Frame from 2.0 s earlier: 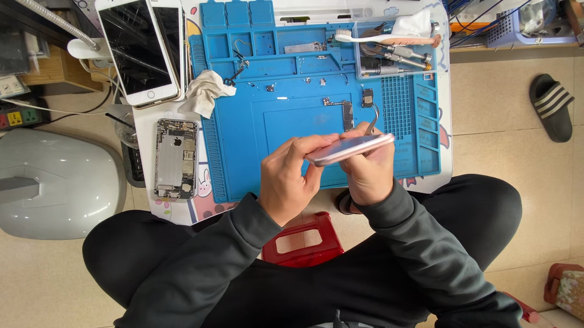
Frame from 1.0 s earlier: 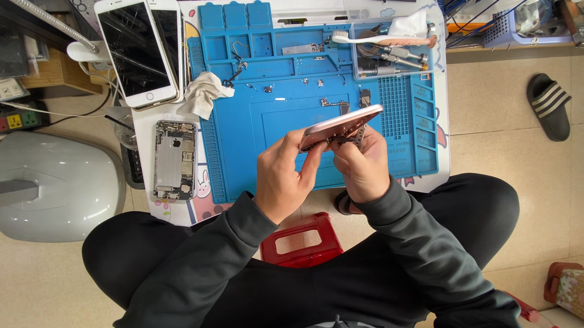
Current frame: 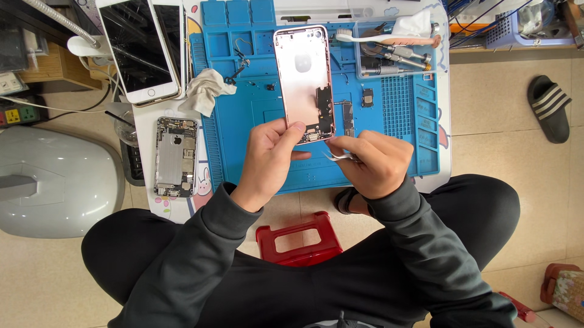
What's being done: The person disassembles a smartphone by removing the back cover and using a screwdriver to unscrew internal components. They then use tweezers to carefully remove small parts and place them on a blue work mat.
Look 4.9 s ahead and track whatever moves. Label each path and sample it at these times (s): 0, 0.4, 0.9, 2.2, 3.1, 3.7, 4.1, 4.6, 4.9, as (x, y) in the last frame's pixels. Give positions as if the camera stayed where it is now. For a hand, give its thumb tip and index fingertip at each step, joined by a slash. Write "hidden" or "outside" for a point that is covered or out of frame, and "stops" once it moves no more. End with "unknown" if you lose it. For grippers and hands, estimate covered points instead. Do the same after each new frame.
rose-gold phone back housing: (305, 85) (305, 88) (310, 89) (300, 104) (318, 162) (323, 166) (323, 166) (324, 167) (320, 171)
curved metal tweezers: (351, 157) (337, 156) (337, 155) (374, 116) (362, 128) (364, 132) (363, 131) (364, 131) (354, 136)
left hand: (305, 121)/(319, 127) (305, 123)/(318, 128) (307, 127)/(318, 130) (302, 111)/(286, 89) (324, 138)/(326, 129) (328, 143)/(328, 136) (327, 142)/(327, 137) (329, 144)/(329, 139) (327, 148)/(326, 128)
right hand: (335, 136)/(333, 143) (331, 137)/(330, 143) (324, 141)/(322, 138) (346, 109)/(341, 107) (335, 127)/(333, 117) (341, 128)/(337, 124) (338, 130)/(335, 124) (342, 128)/(336, 125) (331, 137)/(324, 133)

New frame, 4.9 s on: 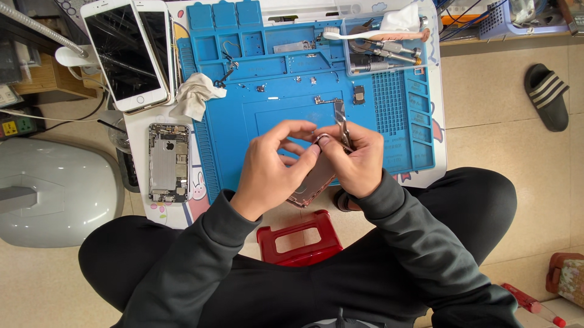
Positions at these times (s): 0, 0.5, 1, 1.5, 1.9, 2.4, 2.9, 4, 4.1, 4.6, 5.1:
rose-gold phone back housing: (312, 171) (302, 185) (305, 188) (301, 174) (301, 174) (302, 178) (303, 187) (313, 178) (311, 179) (305, 166) (294, 116)
curved metal tweezers: (345, 135) (335, 144) (336, 141) (361, 125) (363, 133) (361, 134) (345, 131) (343, 129) (342, 128) (353, 116) (356, 118)
left hand: (317, 149)/(315, 128) (308, 138)/(307, 129) (305, 144)/(310, 135) (290, 130)/(301, 123) (291, 130)/(303, 125) (305, 141)/(307, 131) (305, 146)/(306, 135) (296, 137)/(305, 138) (297, 136)/(307, 137) (287, 119)/(300, 117) (321, 142)/(302, 111)
right hand: (322, 137)/(315, 133) (311, 144)/(301, 140) (315, 145)/(305, 138) (338, 133)/(333, 124) (331, 136)/(333, 131) (328, 138)/(331, 133) (319, 137)/(318, 136) (322, 140)/(319, 141) (322, 140)/(319, 140) (330, 130)/(326, 130) (329, 124)/(332, 125)

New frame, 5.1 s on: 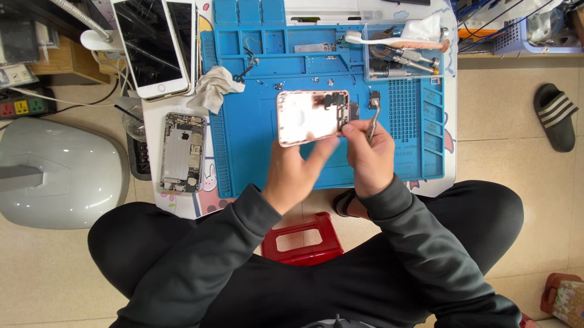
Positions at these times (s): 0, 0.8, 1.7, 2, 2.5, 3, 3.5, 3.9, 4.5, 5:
rose-gold phone back housing: (313, 117) (308, 113) (316, 123) (318, 123) (320, 126) (319, 126) (319, 125) (317, 123) (313, 117) (314, 119)
curved metal tweezers: (373, 123) (365, 142) (329, 144) (330, 146) (323, 157) (320, 154) (319, 154) (318, 152) (351, 177) (340, 180)
left hand: (339, 144)/(323, 112) (302, 123)/(304, 117) (295, 129)/(301, 128) (296, 128)/(302, 129) (298, 131)/(305, 130) (293, 132)/(306, 126) (293, 135)/(304, 124) (292, 129)/(296, 129) (292, 132)/(297, 117) (291, 131)/(298, 117)
right hand: (346, 127)/(349, 128) (381, 149)/(358, 121) (311, 137)/(311, 136) (312, 139)/(312, 137) (309, 144)/(310, 146) (308, 143)/(308, 143) (307, 143)/(306, 143) (307, 143)/(307, 144) (334, 176)/(333, 176) (322, 179)/(323, 179)

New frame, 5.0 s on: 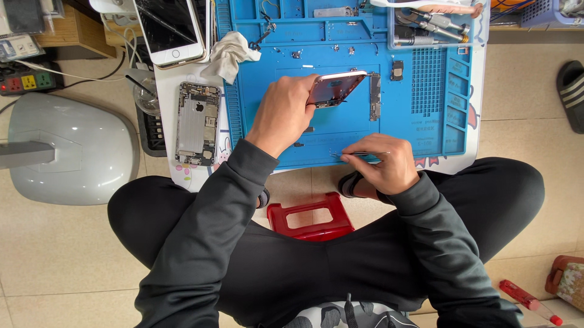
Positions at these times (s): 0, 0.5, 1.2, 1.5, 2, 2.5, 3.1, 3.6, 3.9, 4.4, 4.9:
rose-gold phone back housing: (335, 89) (336, 91) (326, 78) (332, 85) (337, 94) (351, 113) (356, 116) (332, 87) stops
curved metal tweezers: (361, 154) (366, 153) (408, 86) (404, 90) (399, 92) (448, 57) (417, 94) (418, 110) (404, 121) (396, 129) (391, 129)
left hand: (310, 103)/(318, 88) (312, 107)/(321, 86) (344, 93)/(351, 78) (348, 99)/(351, 94) (348, 100)/(348, 105) (363, 114)/(360, 119) (371, 116)/(374, 119) (348, 93)/(352, 94) stops
right hand: (342, 153)/(344, 153) (345, 153)/(345, 156) (379, 90)/(377, 91) (376, 93)/(371, 94) (374, 95)/(367, 97) (488, 67)/(449, 36) (450, 141)/(415, 59) (389, 103)/(387, 87) (375, 110)/(374, 103) (374, 112)/(368, 112) (375, 116)/(364, 113)

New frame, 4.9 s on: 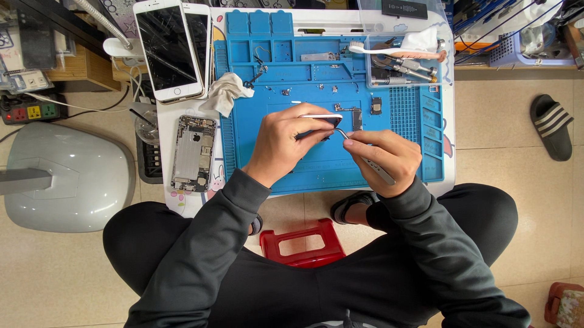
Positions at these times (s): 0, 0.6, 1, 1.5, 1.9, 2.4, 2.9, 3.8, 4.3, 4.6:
rose-gold phone back housing: (317, 124) (317, 124) (316, 118) (321, 117) (320, 115) (320, 117) (303, 111) (314, 112) stops
curved metal tweezers: (368, 159) (369, 158) (377, 144) (341, 144) (337, 145) (335, 145) (337, 148) (338, 148) (334, 152) (334, 153)
left hand: (329, 126)/(332, 129) (330, 127)/(334, 128) (317, 118)/(328, 122) (312, 119)/(332, 112) (312, 116)/(332, 92) (313, 117)/(333, 95) (302, 109)/(305, 75) (305, 117)/(314, 90) stops
right hand: (353, 146)/(343, 144) (347, 141)/(345, 142) (349, 138)/(350, 137) (321, 143)/(319, 142) (317, 140)/(314, 140) (316, 140)/(313, 139) (319, 146)/(321, 140) (320, 145)/(322, 145) stops

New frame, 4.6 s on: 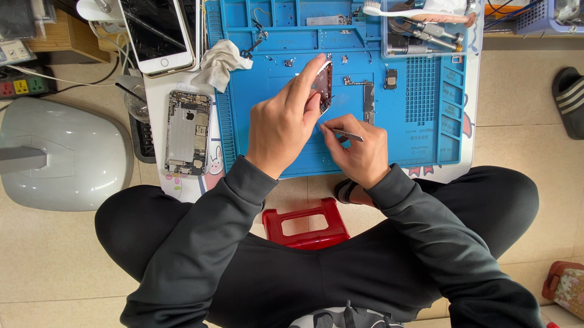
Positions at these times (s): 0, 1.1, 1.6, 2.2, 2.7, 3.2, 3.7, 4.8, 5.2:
curved metal tweezers: (342, 133) (342, 135) (348, 133) stops
left hand: (309, 92)/(321, 61) (310, 90)/(319, 58) (316, 91)/(340, 65) stops
right hand: (324, 128)/(327, 129) (325, 130)/(328, 130) (329, 132)/(332, 129) (330, 133)/(333, 131) (330, 132)/(333, 131) (331, 130)/(334, 129) (337, 130)/(339, 125) (335, 132)/(335, 129) (334, 132)/(334, 129)

